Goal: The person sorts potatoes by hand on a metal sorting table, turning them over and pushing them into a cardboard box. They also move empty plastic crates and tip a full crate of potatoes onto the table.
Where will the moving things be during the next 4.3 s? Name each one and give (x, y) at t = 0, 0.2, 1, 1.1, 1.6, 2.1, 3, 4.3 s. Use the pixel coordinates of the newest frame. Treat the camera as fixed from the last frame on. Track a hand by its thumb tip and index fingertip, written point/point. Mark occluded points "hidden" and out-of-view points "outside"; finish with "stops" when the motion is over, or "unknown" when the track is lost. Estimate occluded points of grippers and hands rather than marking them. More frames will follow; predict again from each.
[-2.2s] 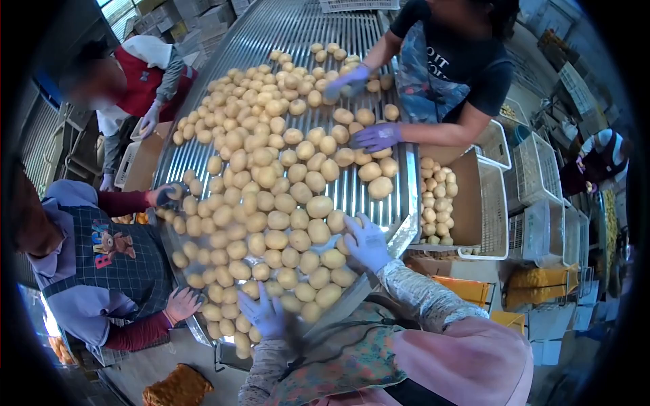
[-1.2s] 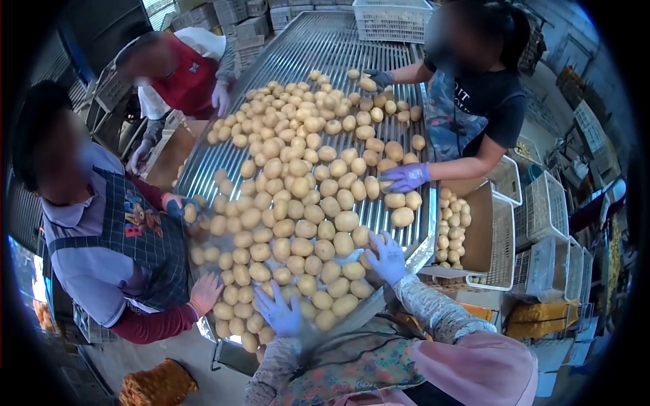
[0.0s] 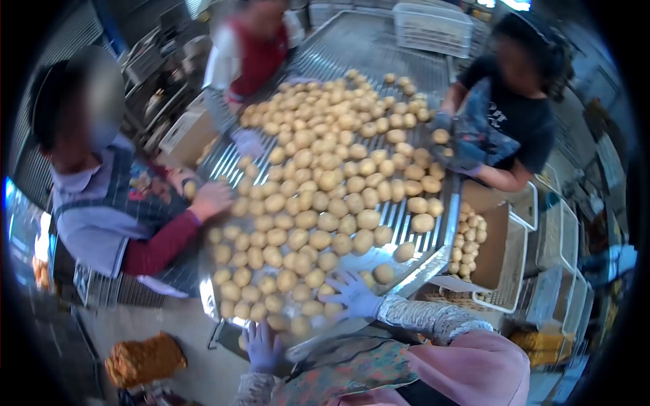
yellow potato: hidden hidden (361, 178) (369, 196) (457, 340) hidden hidden hidden
left hand: (282, 339)/(264, 322) (275, 299)/(254, 283) (303, 286)/(279, 269) (300, 284)/(280, 265) (271, 327)/(255, 307) (293, 327)/(287, 311) (294, 331)/(283, 310) (272, 315)/(253, 299)
right hand: (333, 317)/(320, 300) (305, 321)/(292, 308) (357, 186)/(357, 173) (362, 205)/(364, 190) (456, 328)/(458, 311) (461, 172)/(484, 173) (346, 315)/(330, 302) (303, 319)/(294, 312)

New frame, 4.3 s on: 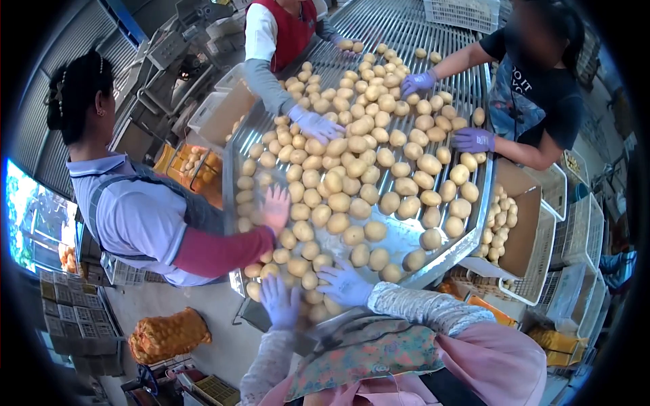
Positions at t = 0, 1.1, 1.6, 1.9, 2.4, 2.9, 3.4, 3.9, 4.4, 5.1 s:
yellow potato: hidden hidden hidden hidden hidden hidden hidden (391, 268) (485, 237) hidden
left hand: (299, 291)/(280, 275) (310, 260)/(292, 241) (320, 305)/(311, 282) (324, 269)/(305, 251) (353, 226)/(326, 209) (324, 291)/(319, 270) (328, 250)/(318, 231) (345, 230)/(331, 217) (349, 292)/(348, 267) (300, 313)/(291, 294)
right hand: (330, 297)/(321, 289) (496, 217)/(510, 206) (375, 276)/(371, 249) (343, 281)/(330, 262) (364, 161)/(365, 144) (370, 245)/(363, 210) (356, 300)/(335, 282) (383, 271)/(378, 260) (487, 231)/(486, 219) (386, 286)/(375, 255)

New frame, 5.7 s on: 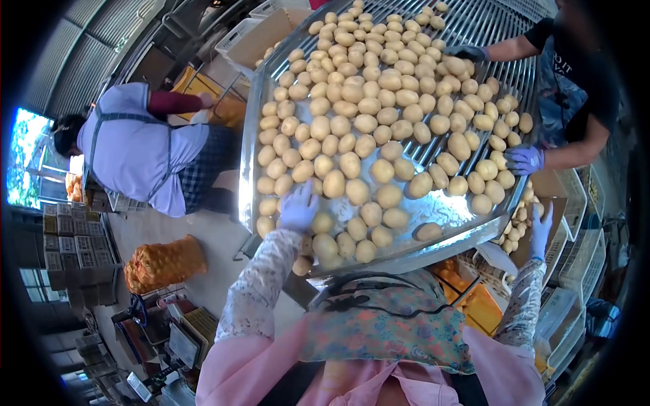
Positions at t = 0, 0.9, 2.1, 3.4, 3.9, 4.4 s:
left hand: (322, 202)/(311, 181) (345, 195)/(335, 164) (328, 245)/(321, 217) (352, 244)/(345, 218) (307, 211)/(292, 189) (311, 258)/(304, 232)
right hand: (535, 207)/(546, 201) (510, 237)/(518, 227) (447, 187)/(461, 167) (418, 218)/(415, 190) (338, 255)/(325, 230) (401, 231)/(411, 193)

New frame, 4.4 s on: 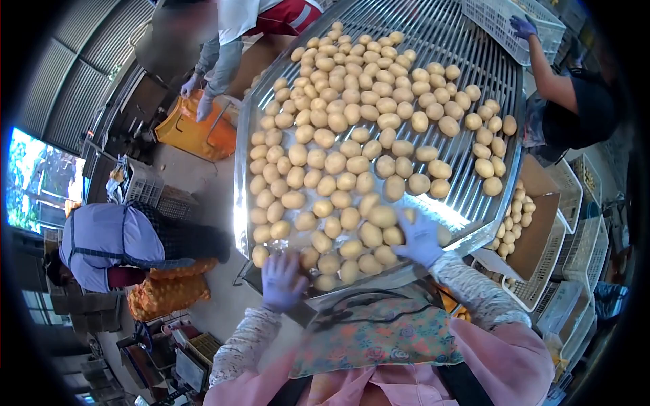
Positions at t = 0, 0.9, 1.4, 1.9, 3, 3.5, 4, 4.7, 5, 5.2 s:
yellow potato: hidden (381, 247) (395, 231) hidden hidden hidden hidden hidden hidden hidden
left hand: (306, 279)/(297, 255) (330, 193)/(324, 172) (342, 203)/(335, 179) (377, 226)/(374, 209) (395, 225)/(389, 202) (371, 211)/(390, 207) (342, 252)/(346, 233) (374, 256)/(372, 229) (340, 263)/(335, 238) (346, 244)/(329, 221)
right hand: (391, 247)/(398, 210) (341, 285)/(325, 269) (395, 238)/(391, 224) (521, 227)/(535, 218) (381, 266)/(379, 255) (361, 286)/(366, 287) (438, 220)/(442, 201) (410, 206)/(412, 198) (383, 173)/(386, 154) (384, 214)/(380, 192)

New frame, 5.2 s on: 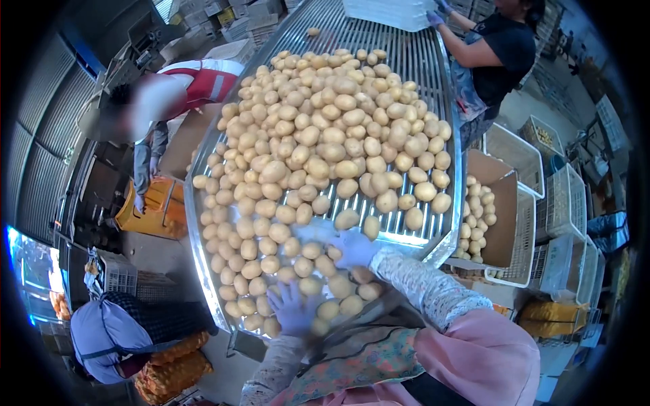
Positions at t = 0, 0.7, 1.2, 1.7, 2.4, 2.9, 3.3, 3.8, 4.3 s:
yellow potato: (413, 218) (413, 218) (378, 204) (453, 288) hidden hidden hidden hidden hidden
yellow potato: hidden hidden hidden hidden (355, 273) (418, 300) (465, 338) hidden hidden
yellow potato: hidden hidden hidden hidden (430, 214) (430, 214) (430, 214) (409, 219) (415, 272)
left hand: (312, 299)/(289, 282) (345, 283)/(330, 260) (334, 303)/(318, 282) (277, 294)/(256, 281) (340, 274)/(335, 261) (400, 276)/(398, 255) (324, 320)/(321, 297) (344, 306)/(333, 285) (348, 225)/(347, 207)
right hand: (339, 262)/(329, 243) (422, 225)/(424, 207) (387, 226)/(375, 204) (448, 304)/(441, 279) (354, 283)/(352, 265) (417, 283)/(407, 271) (477, 328)/(473, 321) (402, 230)/(406, 214) (420, 257)/(405, 264)

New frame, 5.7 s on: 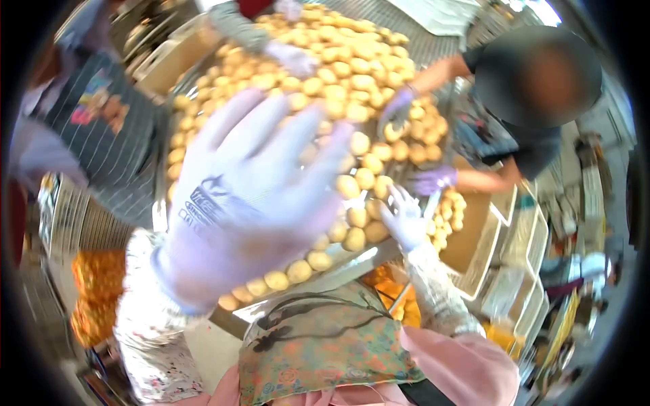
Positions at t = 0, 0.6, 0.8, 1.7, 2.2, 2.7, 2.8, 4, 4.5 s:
left hand: (314, 199)/(334, 136) (284, 231)/(271, 206) (304, 242)/(296, 214) (261, 252)/(250, 224) (258, 205)/(235, 185) (300, 255)/(293, 227) (294, 255)/(286, 227) (289, 231)/(276, 211) (284, 184)/(264, 160)
right hand: (380, 208)/(386, 192) (345, 186)/(354, 157) (347, 191)/(350, 163) (318, 246)/(317, 216) (356, 172)/(356, 152) (326, 199)/(318, 181) (331, 207)/(325, 188) (343, 146)/(350, 128) (385, 213)/(384, 202)

